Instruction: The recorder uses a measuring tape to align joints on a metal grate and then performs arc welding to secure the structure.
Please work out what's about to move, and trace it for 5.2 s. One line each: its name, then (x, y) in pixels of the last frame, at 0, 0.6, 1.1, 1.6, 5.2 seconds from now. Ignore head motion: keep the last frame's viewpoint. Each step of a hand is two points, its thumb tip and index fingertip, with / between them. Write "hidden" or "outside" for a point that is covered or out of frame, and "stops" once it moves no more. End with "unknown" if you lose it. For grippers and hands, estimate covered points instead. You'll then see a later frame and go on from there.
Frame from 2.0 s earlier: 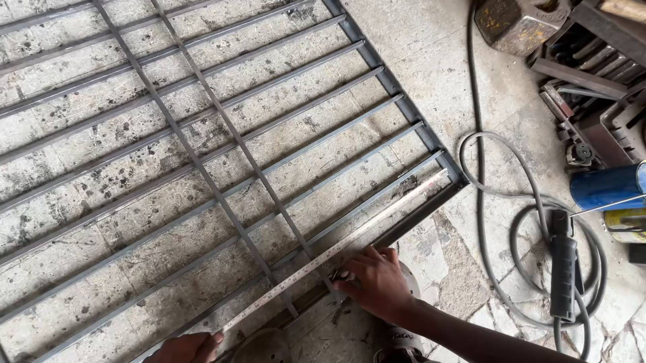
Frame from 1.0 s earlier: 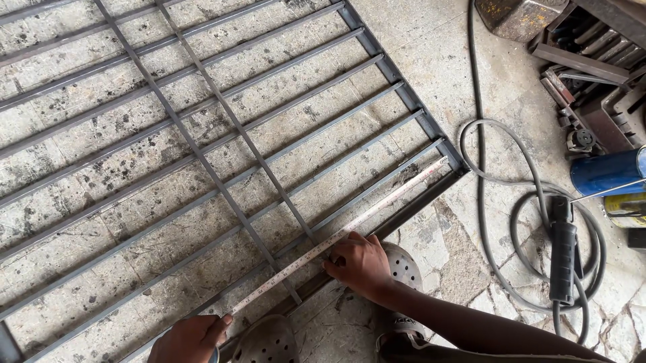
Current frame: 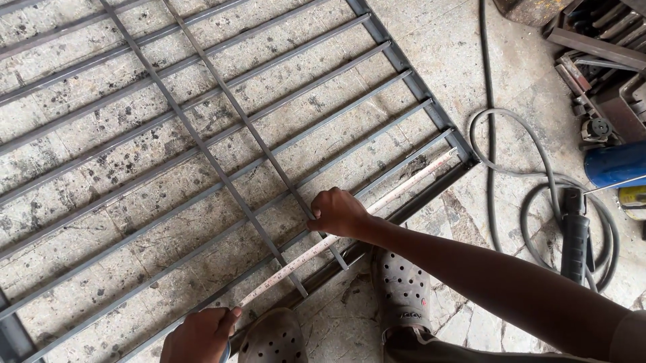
tape measure: (331, 240) (337, 238) (351, 231) (350, 233) hidden
thin steel cross bar: (246, 121) (246, 123) (252, 125) (258, 122) (280, 105)
right hand: (311, 226)/(320, 220) (340, 238)/(348, 241) (335, 266)/(349, 258) (343, 255)/(351, 255) (358, 240)/(361, 238)

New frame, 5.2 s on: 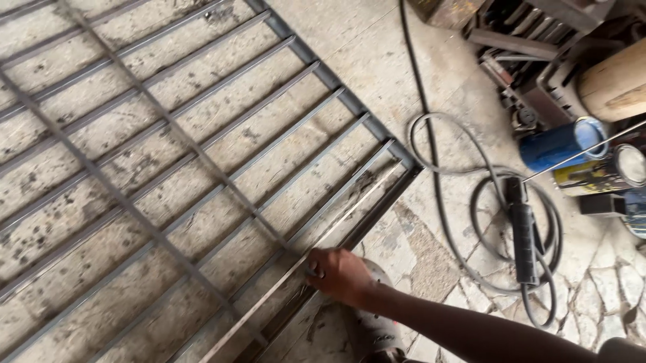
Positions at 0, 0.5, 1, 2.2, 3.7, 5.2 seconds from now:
tape measure: hidden hidden (302, 265) (303, 262) (328, 177) (219, 340)
right hand: (308, 275)/(311, 271) (308, 286)/(316, 278) (311, 285)/(322, 279) (304, 289)/(318, 285) (290, 339)/(274, 318) (321, 223)/(319, 214)

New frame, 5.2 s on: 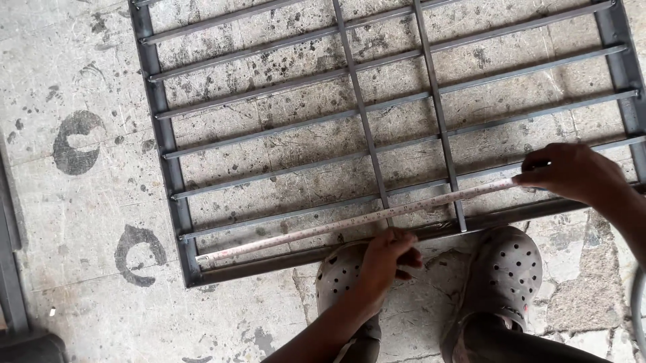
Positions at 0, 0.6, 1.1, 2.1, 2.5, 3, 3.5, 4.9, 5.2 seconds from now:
tape measure: (363, 219) (356, 223) (356, 224) (353, 224) (362, 222) (360, 222) (369, 221) (382, 223) (369, 87)
thin steel cross bar: (351, 70) (351, 70) (352, 69) (347, 71) (355, 71) (361, 68) (367, 66) (383, 64) (383, 64)
left hand: (406, 237)/(412, 243) (334, 188)/(337, 189) (394, 175)/(378, 183) (385, 178)/(377, 181) (395, 177)/(377, 183) (394, 178)/(384, 180) (406, 178)/(386, 181) (403, 179)/(399, 179) (485, 255)/(473, 233)
right hand: (523, 186)/(523, 177) (512, 192)/(519, 189) (506, 191)/(517, 188) (505, 193)/(515, 189) (505, 193)/(515, 189) (506, 193)/(517, 191) (507, 195)/(516, 191) (535, 202)/(541, 197) (531, 228)/(520, 216)

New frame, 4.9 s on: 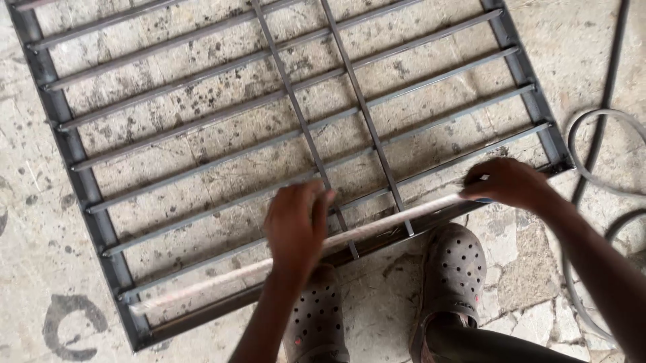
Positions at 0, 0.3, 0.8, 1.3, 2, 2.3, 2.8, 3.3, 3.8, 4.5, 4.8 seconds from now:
tape measure: (331, 241) (291, 111) (436, 134) (430, 161) (422, 202) (422, 206) stops
thin steel cross bar: (348, 68) (348, 68) (348, 68) (348, 68) (360, 63) (362, 65) (363, 64) (357, 66) (354, 69) (350, 69) (348, 70)
left hand: (334, 202)/(331, 201) (412, 271)/(400, 248) (338, 246)/(345, 258) unknown
right hand: (461, 196)/(466, 190) (460, 223)/(451, 212) (413, 266)/(393, 274) (494, 193)/(478, 191) (420, 224)/(426, 223) (419, 225)/(423, 223) (421, 225)/(425, 224) (412, 228)/(419, 226) (409, 231)/(417, 229) (409, 234)/(414, 228) (406, 237)/(412, 230)

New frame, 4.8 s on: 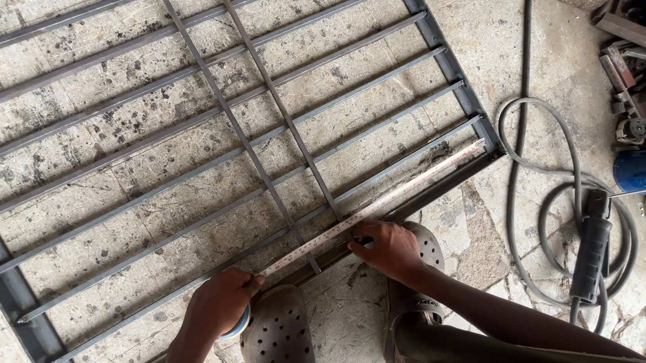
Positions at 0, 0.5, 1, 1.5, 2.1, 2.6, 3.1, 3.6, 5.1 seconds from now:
right hand: (350, 246)/(356, 238) (347, 248)/(351, 243) (351, 245)/(353, 235) (346, 245)/(355, 238) (343, 248)/(351, 241) (346, 249)/(354, 242) (346, 250)/(355, 243) (362, 257)/(358, 244) unknown

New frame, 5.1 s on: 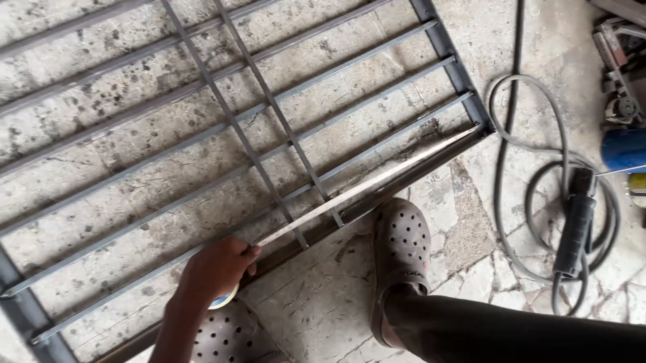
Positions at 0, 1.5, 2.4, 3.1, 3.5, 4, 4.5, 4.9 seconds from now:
tape measure: (358, 189) (370, 190) (372, 191) outside (293, 228) (250, 245) (245, 251) (247, 252)
thin steel cross bar: (249, 61) (249, 61) (256, 54) (225, 60) stops
left hand: (259, 247)/(246, 278) (270, 255)/(251, 288) (270, 254)/(255, 281) (199, 271)/(244, 268) (201, 281)/(222, 272) (203, 272)/(225, 273) (246, 194)/(237, 204) (271, 192)/(257, 200)

